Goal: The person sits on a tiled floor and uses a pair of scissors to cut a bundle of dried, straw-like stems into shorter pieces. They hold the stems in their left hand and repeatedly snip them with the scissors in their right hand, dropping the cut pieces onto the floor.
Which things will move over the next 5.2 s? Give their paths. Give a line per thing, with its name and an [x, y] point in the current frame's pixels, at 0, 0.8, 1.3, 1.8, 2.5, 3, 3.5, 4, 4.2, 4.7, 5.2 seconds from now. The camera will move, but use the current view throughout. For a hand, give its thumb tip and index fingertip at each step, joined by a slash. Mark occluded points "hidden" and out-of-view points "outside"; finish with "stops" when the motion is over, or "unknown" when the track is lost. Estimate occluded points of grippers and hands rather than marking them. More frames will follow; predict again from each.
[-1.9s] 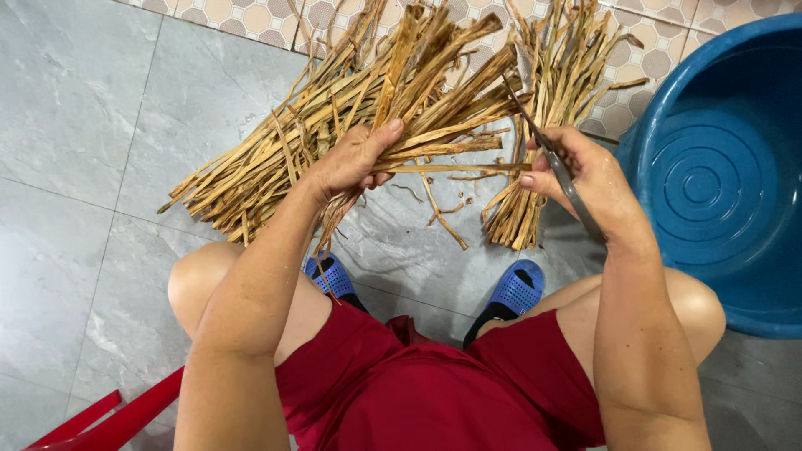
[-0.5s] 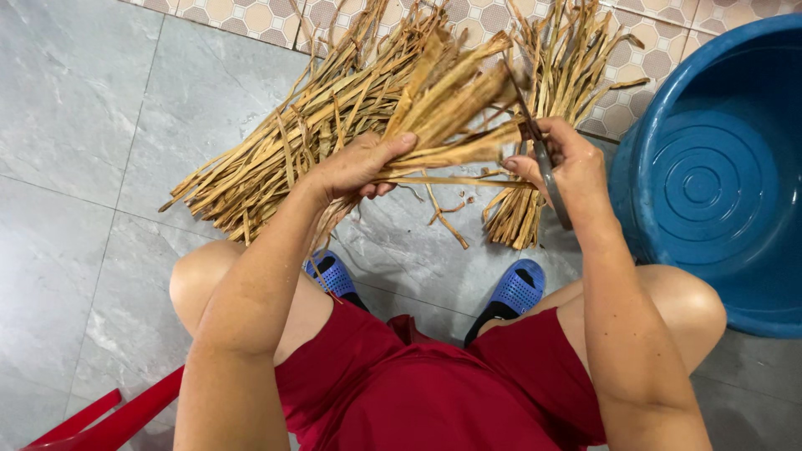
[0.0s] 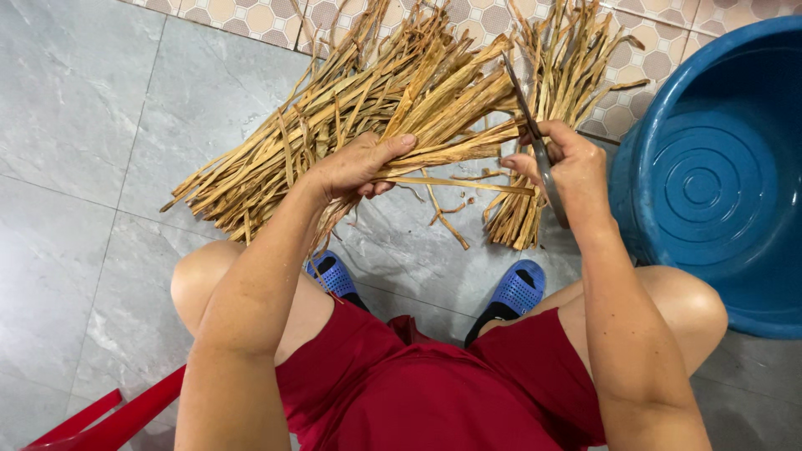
dark metal scissors: [536, 140] [516, 146] [533, 137] [593, 146] [453, 205] [476, 155] [490, 131] [493, 128] [494, 127] [495, 130] [511, 142]
bundle of dried stems: [403, 140] [447, 138] [496, 129] [573, 107] [377, 92] [330, 35] [392, 82] [393, 83] [392, 86] [400, 88] [391, 89]
left hand: [410, 137]/[397, 179] [459, 173]/[459, 152] [487, 163]/[483, 130] [440, 101]/[491, 133] outside outside/[352, 7] [412, 52]/[414, 70] [421, 64]/[422, 62] [423, 64]/[424, 56] [435, 86]/[436, 77] [428, 84]/[433, 71]
right hand: [510, 164]/[526, 144] [500, 151]/[498, 117] [498, 112]/[501, 90] [571, 102]/[602, 61] [428, 203]/[426, 169] [475, 180]/[475, 141] [472, 165]/[492, 117] [473, 161]/[498, 116] [473, 159]/[498, 114] [473, 159]/[500, 112] [485, 153]/[503, 120]

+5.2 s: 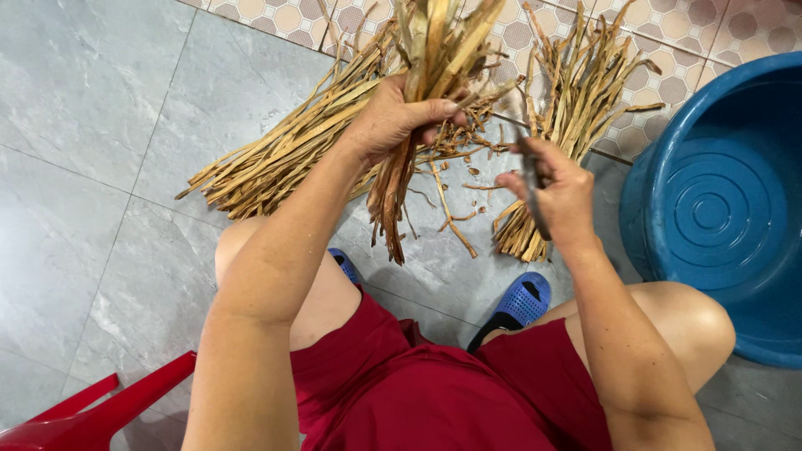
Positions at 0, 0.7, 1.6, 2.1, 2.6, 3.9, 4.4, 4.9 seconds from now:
dark metal scissors: [529, 165] [528, 139] [507, 144] [565, 135] [507, 165] [492, 171] [508, 178] [581, 140]
bundle of dried stems: [416, 106] [385, 96] [396, 110] [397, 104] [410, 112] [433, 127] [440, 118] [418, 122]
left hand: [453, 104]/[459, 92] [422, 88]/[427, 81] [425, 119]/[430, 119] [419, 91]/[430, 105] [443, 124]/[447, 82] [465, 160]/[452, 113] [458, 147]/[451, 109] [421, 144]/[423, 138]
right hand: [503, 174]/[522, 144] [529, 153]/[504, 147] [507, 156]/[488, 156] [559, 146]/[542, 136] [497, 183]/[486, 175] [473, 193]/[495, 157] [484, 194]/[502, 161] [566, 152]/[558, 142]

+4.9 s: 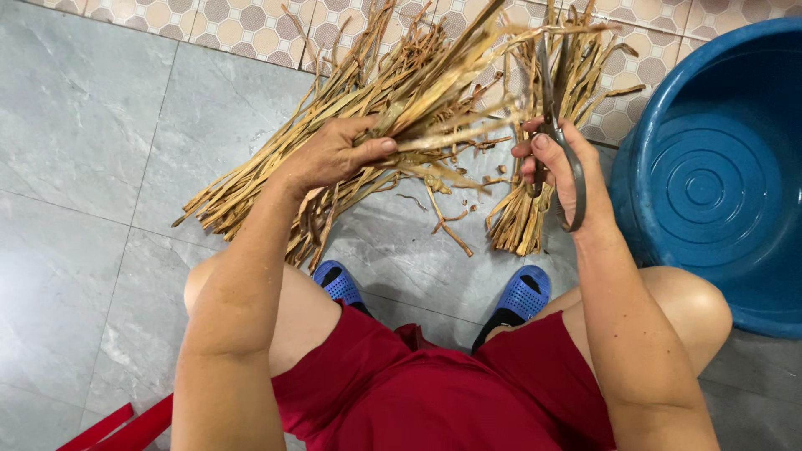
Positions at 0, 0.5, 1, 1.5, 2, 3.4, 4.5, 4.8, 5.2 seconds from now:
dark metal scissors: [551, 125] [534, 134] [546, 129] [469, 174] [468, 177] [510, 134] [521, 130] stops
bundle of dried stems: [388, 125] [369, 124] [357, 129] [362, 128] [370, 123] [354, 133] [359, 156] [351, 151] [359, 162]
left hand: [393, 147]/[396, 141] [365, 143]/[370, 142] [358, 149]/[362, 151] [369, 147]/[373, 144] [380, 143]/[378, 150] [356, 153]/[357, 161] [355, 178]/[348, 189] [346, 174]/[340, 186] [359, 185]/[359, 193]
right hand: [537, 140]/[530, 130] [522, 145]/[514, 141] [531, 138]/[525, 142] [460, 193]/[454, 189] [458, 194]/[455, 192] [521, 135]/[486, 147] [521, 144]/[503, 142] [532, 148]/[503, 146] [533, 142]/[497, 142]

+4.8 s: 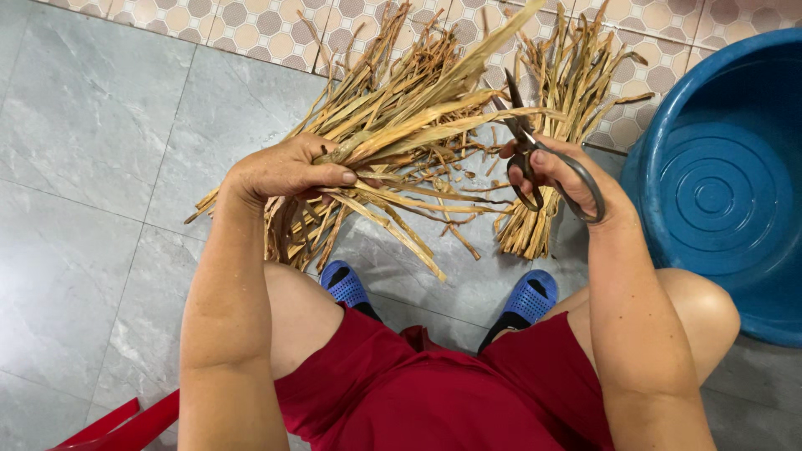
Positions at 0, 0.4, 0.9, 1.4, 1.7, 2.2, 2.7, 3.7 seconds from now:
dark metal scissors: [528, 143] [525, 138] [527, 139] [552, 118] [573, 109] [529, 125] [450, 131] [628, 103]
bundle of dried stems: [357, 155] [365, 166] [371, 173] [366, 162] [373, 171] [319, 104] [427, 115] [551, 100]
left hand: [353, 178]/[347, 190] [365, 189]/[365, 197] [371, 197]/[384, 206] [362, 184]/[339, 198] [365, 195]/[357, 206] [335, 72]/[341, 94] [386, 19]/[410, 43] [564, 123]/[560, 113]
right hand: [536, 154]/[508, 151] [538, 148]/[502, 148] [552, 153]/[507, 147] [560, 126]/[529, 130] [570, 115]/[548, 117] [495, 155]/[508, 120] [405, 171]/[439, 119] [657, 40]/[665, 47]

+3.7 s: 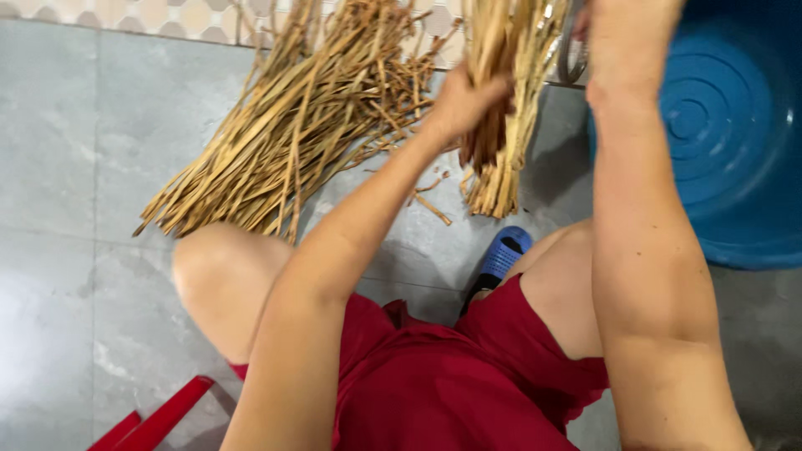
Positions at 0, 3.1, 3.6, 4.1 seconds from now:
dark metal scissors: [571, 50] hidden hidden [544, 27]
bundle of dried stems: hidden hidden [286, 133] [212, 137]
left hand: [509, 80]/[505, 68] [278, 171]/[233, 148] [290, 165]/[256, 136] [218, 102]/[210, 96]

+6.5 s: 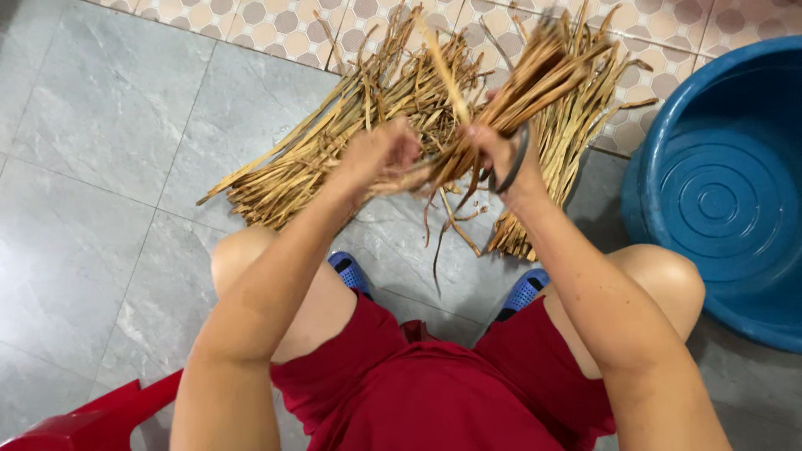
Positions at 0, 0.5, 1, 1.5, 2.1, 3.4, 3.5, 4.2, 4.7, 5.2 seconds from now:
dark metal scissors: [514, 138] [500, 146] [501, 142] [569, 88] [572, 96] [509, 137] [509, 136] [510, 143] [511, 146] [496, 180]
bundle of dried stems: [491, 125] [485, 129] [464, 137] [433, 139] [447, 155] [418, 140] [418, 139] [416, 158] [409, 161] [406, 155]
left hand: [405, 125]/[417, 151] [406, 79]/[420, 60] [481, 175]/[459, 96] [457, 158]/[448, 135] [474, 175]/[470, 138] [425, 114]/[437, 141] [425, 115]/[437, 144] [443, 148]/[441, 151] [438, 146]/[437, 147] [430, 139]/[436, 135]
right hand: [467, 131]/[484, 105] [453, 149]/[467, 128] [460, 148]/[470, 119] [525, 96]/[544, 66] [533, 106]/[554, 79] [493, 172]/[503, 128] [492, 171]/[503, 128] [491, 175]/[510, 134] [493, 173]/[508, 144] [485, 204]/[493, 176]

